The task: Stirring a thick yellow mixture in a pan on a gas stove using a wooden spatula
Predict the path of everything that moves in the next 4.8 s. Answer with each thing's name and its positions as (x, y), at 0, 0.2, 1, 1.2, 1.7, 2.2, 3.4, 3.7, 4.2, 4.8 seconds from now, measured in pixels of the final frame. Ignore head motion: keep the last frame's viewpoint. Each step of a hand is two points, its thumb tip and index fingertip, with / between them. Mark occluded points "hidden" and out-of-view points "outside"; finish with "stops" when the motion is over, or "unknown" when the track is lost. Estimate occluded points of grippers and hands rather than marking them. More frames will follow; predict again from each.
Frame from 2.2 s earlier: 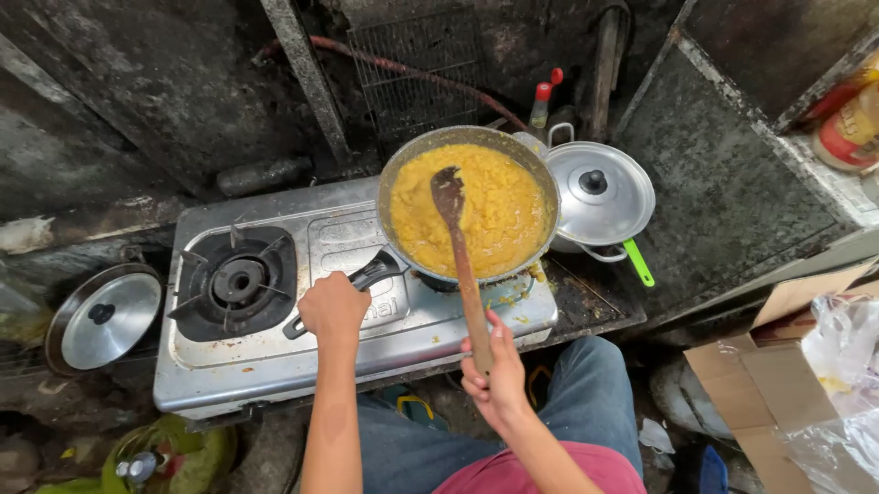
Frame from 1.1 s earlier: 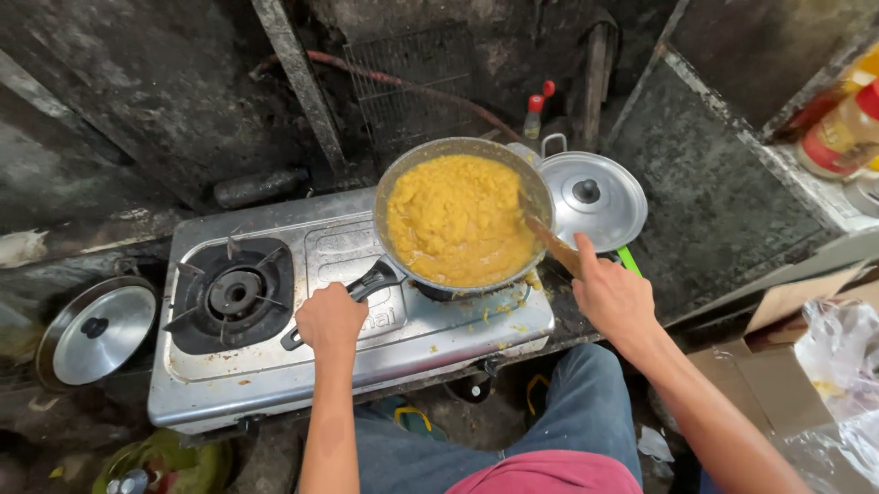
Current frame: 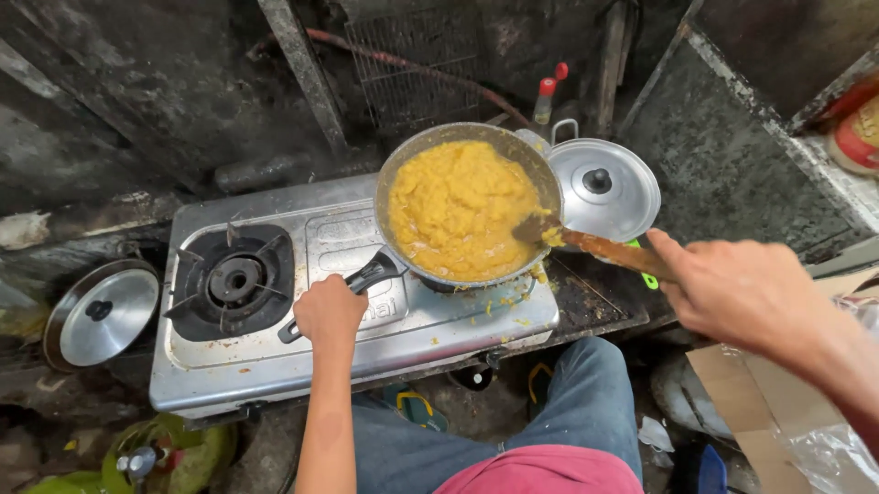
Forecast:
wooden spatula: (604, 250) (596, 241) (526, 236) (524, 231) (511, 245) (558, 233) (557, 269) (511, 276) (478, 256) (517, 248)
right hand: (666, 286)/(655, 239) (670, 260)/(639, 233) (567, 270)/(567, 244) (568, 264)/(567, 237) (575, 280)/(573, 262) (649, 276)/(633, 236) (624, 292)/(592, 273) (554, 318)/(541, 286) (514, 326)/(510, 305) (521, 324)/(563, 267)

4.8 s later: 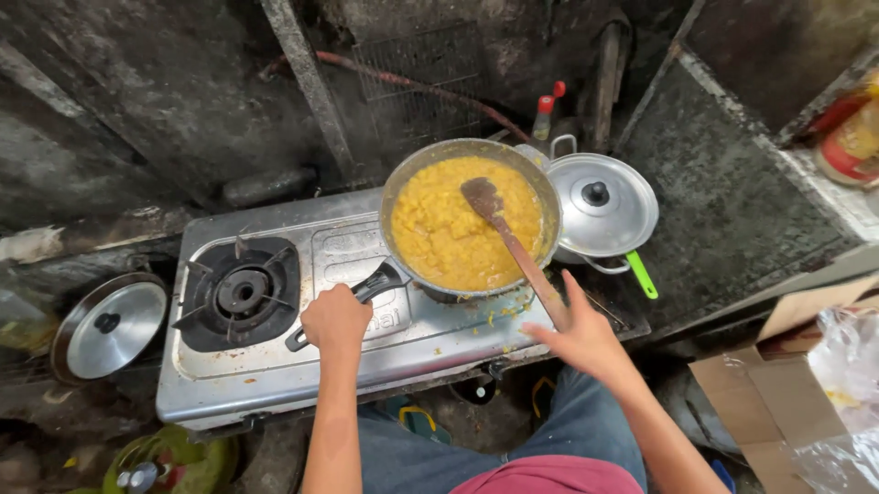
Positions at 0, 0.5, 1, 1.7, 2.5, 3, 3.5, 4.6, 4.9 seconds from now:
wooden spatula: (519, 254) (551, 205) (576, 249) (493, 294) (485, 284) (536, 246) (570, 151) (517, 270) (507, 265)
left hand: (369, 305)/(350, 312) (368, 307)/(352, 311) (357, 308)/(354, 315) stops
right hand: (524, 328)/(564, 273) (637, 228)/(620, 203) (662, 279)/(635, 280) (504, 338)/(494, 329) (509, 319)/(468, 324) (587, 296)/(592, 303) (654, 147)/(651, 149) (546, 308)/(563, 292) (533, 316)/(550, 305)

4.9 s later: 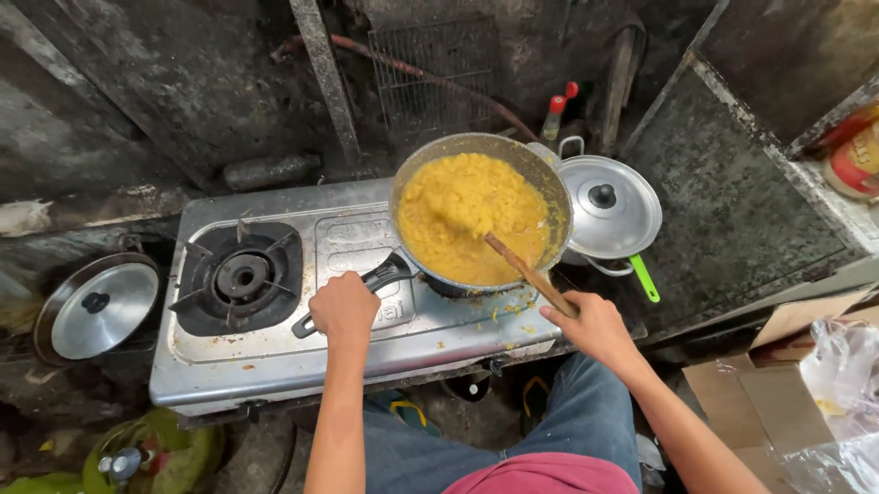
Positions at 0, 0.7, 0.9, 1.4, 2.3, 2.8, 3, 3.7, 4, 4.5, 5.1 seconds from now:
wooden spatula: (515, 262) (556, 267) (575, 249) (571, 241) (527, 225) (594, 230) (600, 238) (550, 225) (566, 241) (586, 237) (527, 274)
right hand: (540, 313)/(556, 304) (602, 318)/(611, 338) (633, 289)/(637, 287) (588, 272)/(625, 274) (588, 264)/(597, 250) (653, 276)/(674, 255) (656, 272)/(671, 284) (611, 258)/(606, 237) (666, 260)/(644, 250) (650, 256)/(651, 247) (573, 308)/(569, 290)

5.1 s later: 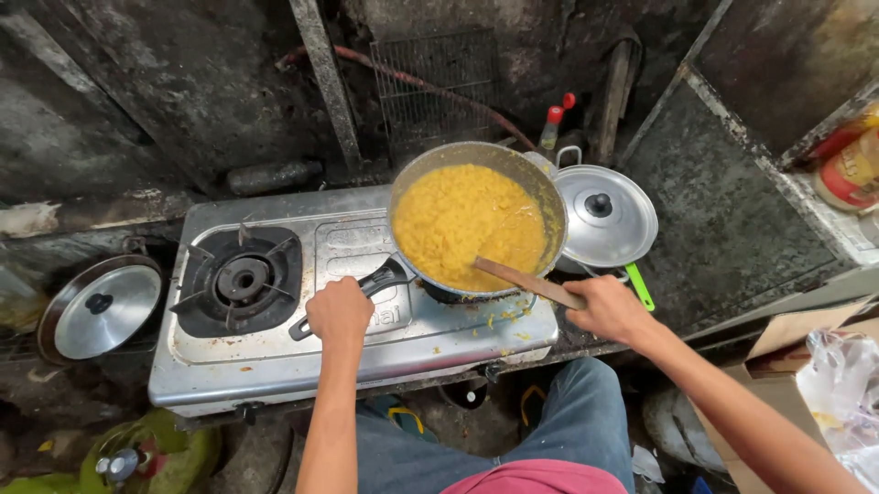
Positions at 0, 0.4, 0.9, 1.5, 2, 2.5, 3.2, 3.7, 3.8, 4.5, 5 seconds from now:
wooden spatula: (522, 280) (508, 255) (544, 251) (607, 218) (542, 277) (509, 273) (597, 257) (522, 277) (512, 275) (490, 272) (521, 255)
right hand: (566, 314)/(563, 296) (558, 311)/(552, 311) (593, 302)/(597, 308) (701, 209)/(709, 221) (596, 303)/(617, 290) (550, 322)/(559, 333) (670, 291)/(707, 287) (560, 310)/(588, 314) (553, 311)/(576, 314) (513, 322)/(529, 326) (525, 322)/(533, 350)

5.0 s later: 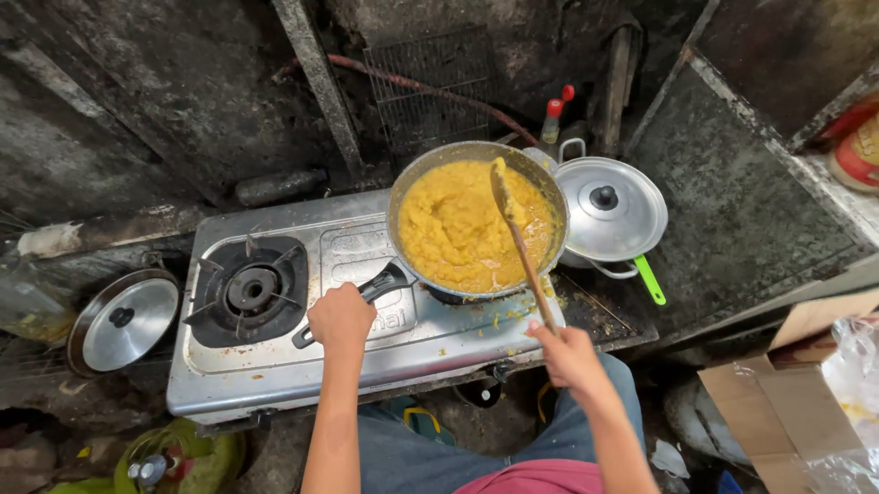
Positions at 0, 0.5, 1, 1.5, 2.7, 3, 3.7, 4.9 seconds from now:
wooden spatula: (522, 252) (543, 250) (546, 289) (484, 272) (553, 286) (511, 283) (483, 256) (539, 290)
right hand: (528, 320)/(538, 348) (593, 300)/(584, 326) (579, 330)/(622, 313) (499, 314)/(518, 302) (608, 328)/(647, 337) (544, 322)/(563, 321) (500, 310)/(521, 307) (572, 330)/(602, 345)

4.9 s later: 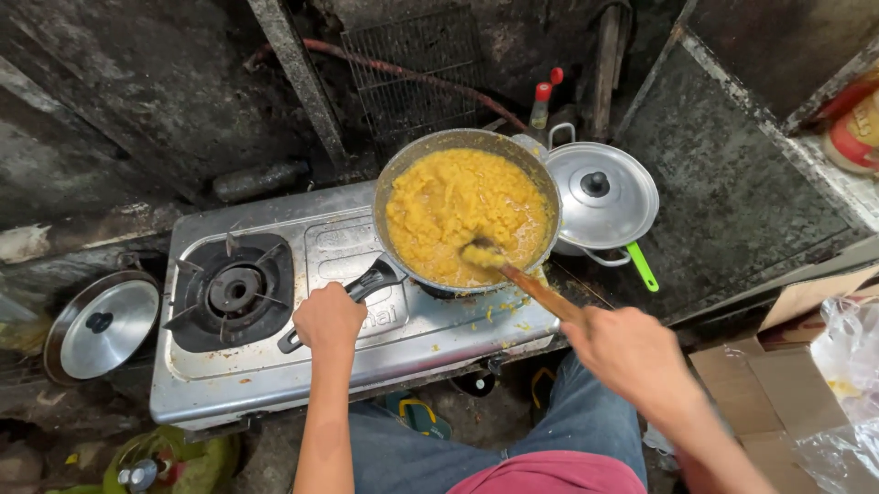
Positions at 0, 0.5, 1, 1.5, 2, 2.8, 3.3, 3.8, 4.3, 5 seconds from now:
wooden spatula: (529, 285) (490, 249) (514, 252) (531, 297) (482, 272) (493, 236) (539, 288) (484, 266) (476, 258) (512, 251)
right hand: (563, 326)/(594, 339) (503, 295)/(527, 282) (546, 298)/(531, 309) (578, 340)/(600, 296) (495, 308)/(524, 283) (522, 299)/(528, 304) (590, 331)/(611, 282) (509, 298)/(529, 274) (503, 301)/(526, 286) (554, 304)/(558, 303)

